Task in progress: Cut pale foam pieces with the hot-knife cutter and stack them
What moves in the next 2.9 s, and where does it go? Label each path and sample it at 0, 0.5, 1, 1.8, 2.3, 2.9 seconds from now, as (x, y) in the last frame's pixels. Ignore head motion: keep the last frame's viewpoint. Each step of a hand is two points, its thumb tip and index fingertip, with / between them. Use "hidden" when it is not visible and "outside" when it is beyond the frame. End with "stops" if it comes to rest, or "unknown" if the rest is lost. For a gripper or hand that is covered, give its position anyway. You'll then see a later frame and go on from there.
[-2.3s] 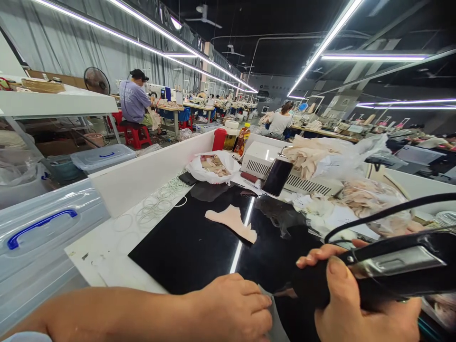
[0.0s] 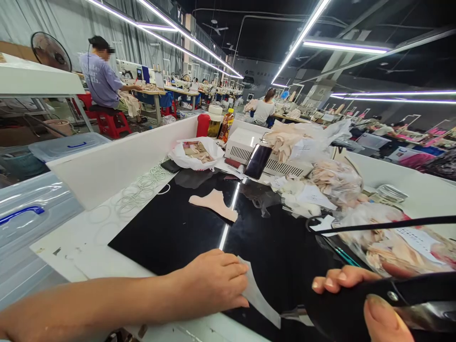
black hot-knife cutter: hidden hidden hidden (427, 309) (439, 325) (437, 334)
thin translucent pale foam piece: (253, 293) (254, 292) (260, 301) (262, 303) (261, 304) (258, 300)
left hand: (249, 309)/(240, 285) (250, 310)/(241, 287) (257, 317)/(251, 293) (266, 323)/(262, 303) (265, 329)/(264, 307) (259, 333)/(269, 313)

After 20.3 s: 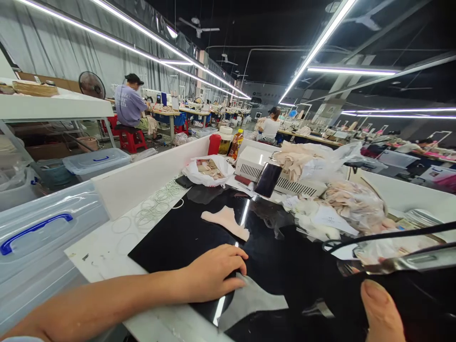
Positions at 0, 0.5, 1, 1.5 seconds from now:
thin translucent pale foam piece: (247, 299) (243, 292) (231, 235) (227, 219)
left hand: (244, 289)/(246, 281) (244, 278)/(246, 276) (233, 237)/(235, 221) (225, 212)/(231, 200)

